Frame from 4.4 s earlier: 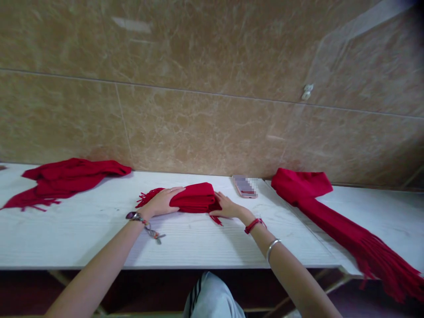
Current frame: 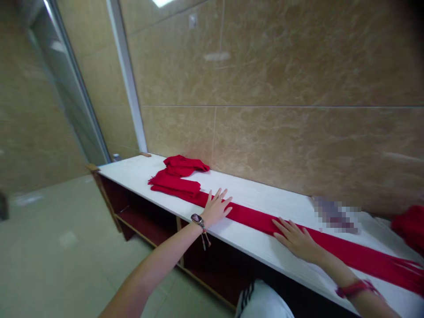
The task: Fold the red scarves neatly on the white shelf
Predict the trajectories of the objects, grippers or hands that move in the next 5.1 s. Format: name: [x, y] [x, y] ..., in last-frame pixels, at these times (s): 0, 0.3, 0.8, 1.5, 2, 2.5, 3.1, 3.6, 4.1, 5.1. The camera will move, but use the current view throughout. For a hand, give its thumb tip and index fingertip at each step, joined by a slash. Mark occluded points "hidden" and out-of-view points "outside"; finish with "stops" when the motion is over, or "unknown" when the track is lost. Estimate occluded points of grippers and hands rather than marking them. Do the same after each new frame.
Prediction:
red fringed scarf: [231, 210] [212, 205] [198, 200] [225, 206] [233, 205] [223, 201] [231, 203] [226, 201] [220, 198] [231, 201]
left hand: [228, 206]/[230, 197] [163, 177]/[158, 176] [161, 177]/[164, 174] [229, 174]/[235, 171] [217, 196]/[213, 186] [276, 229]/[282, 219] [265, 212]/[283, 201] [256, 216]/[275, 215] [256, 208]/[271, 209] [304, 225]/[308, 216]
right hand: [276, 236]/[269, 226] [222, 207]/[219, 199] [196, 199]/[192, 192] [244, 187]/[248, 181] [338, 209]/[345, 206] [390, 237]/[413, 242] outside outside [417, 261]/[417, 240] [398, 247]/[382, 232]

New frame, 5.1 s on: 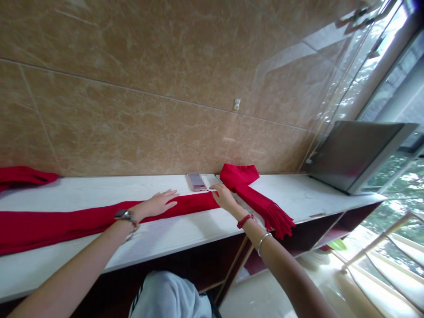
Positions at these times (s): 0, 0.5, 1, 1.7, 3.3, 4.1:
red fringed scarf: [103, 217] [111, 216] [107, 217] [107, 218] [99, 219] [103, 221]
left hand: [172, 207]/[177, 197] [171, 212]/[178, 204] [172, 211]/[178, 203] [176, 214]/[178, 209] [169, 216]/[177, 215] [154, 215]/[163, 212]
right hand: [217, 194]/[213, 188] [225, 194]/[222, 194] unknown

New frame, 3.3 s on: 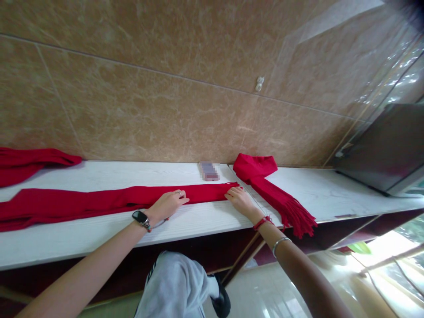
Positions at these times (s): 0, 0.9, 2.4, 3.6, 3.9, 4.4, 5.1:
red fringed scarf: [116, 201] [119, 202] [141, 206] [127, 210] [112, 211] [114, 209] [127, 208]
left hand: [181, 202]/[188, 203] [166, 201]/[175, 198] outside outside outside outside outside
right hand: [227, 197]/[227, 199] [225, 195]/[220, 197] [191, 212]/[185, 198] unknown

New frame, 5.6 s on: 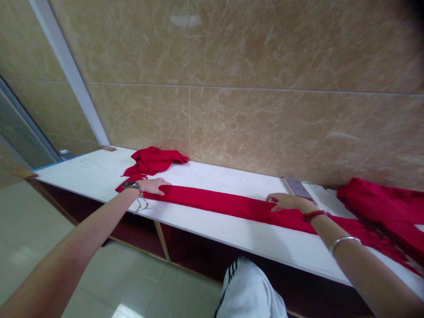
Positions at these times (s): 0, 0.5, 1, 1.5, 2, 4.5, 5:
red fringed scarf: [229, 203] [232, 206] [226, 203] [245, 202] [262, 193] [212, 183] [220, 184]
left hand: [163, 195]/[170, 187] [171, 186]/[169, 185] [232, 194]/[228, 195] [244, 178]/[250, 173] [234, 193]/[243, 187] [202, 169]/[199, 167] [257, 196]/[260, 189]
right hand: [274, 209]/[265, 203] [282, 209]/[278, 206] [224, 165]/[219, 157] [268, 198]/[256, 188] [300, 209]/[292, 192] [333, 201]/[333, 197] [339, 206]/[338, 204]

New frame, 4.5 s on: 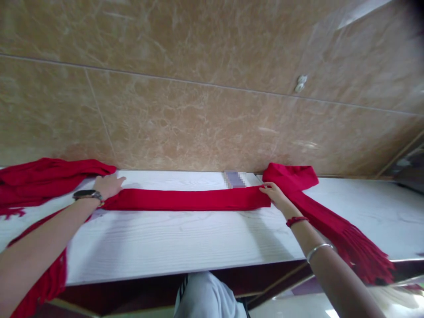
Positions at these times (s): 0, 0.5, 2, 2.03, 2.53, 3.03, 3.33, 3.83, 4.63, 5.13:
red fringed scarf: [142, 200] [150, 199] [154, 198] [154, 198] [156, 198] [155, 198] [152, 199] [155, 203] [126, 204] [129, 204]
left hand: [131, 183]/[128, 181] [198, 201]/[202, 192] [210, 209]/[218, 204] [211, 209]/[218, 205] [207, 207]/[214, 203] [208, 209]/[212, 209] [210, 210]/[214, 208] [113, 209]/[103, 191] outside [37, 231]/[66, 209]
right hand: [259, 189]/[258, 186] [262, 193]/[262, 191] [260, 200]/[258, 184] [260, 200]/[258, 184] [246, 208]/[240, 205] [253, 208]/[249, 210] [239, 205]/[232, 196] [182, 223]/[175, 204] [120, 223]/[120, 210] [133, 216]/[123, 212]

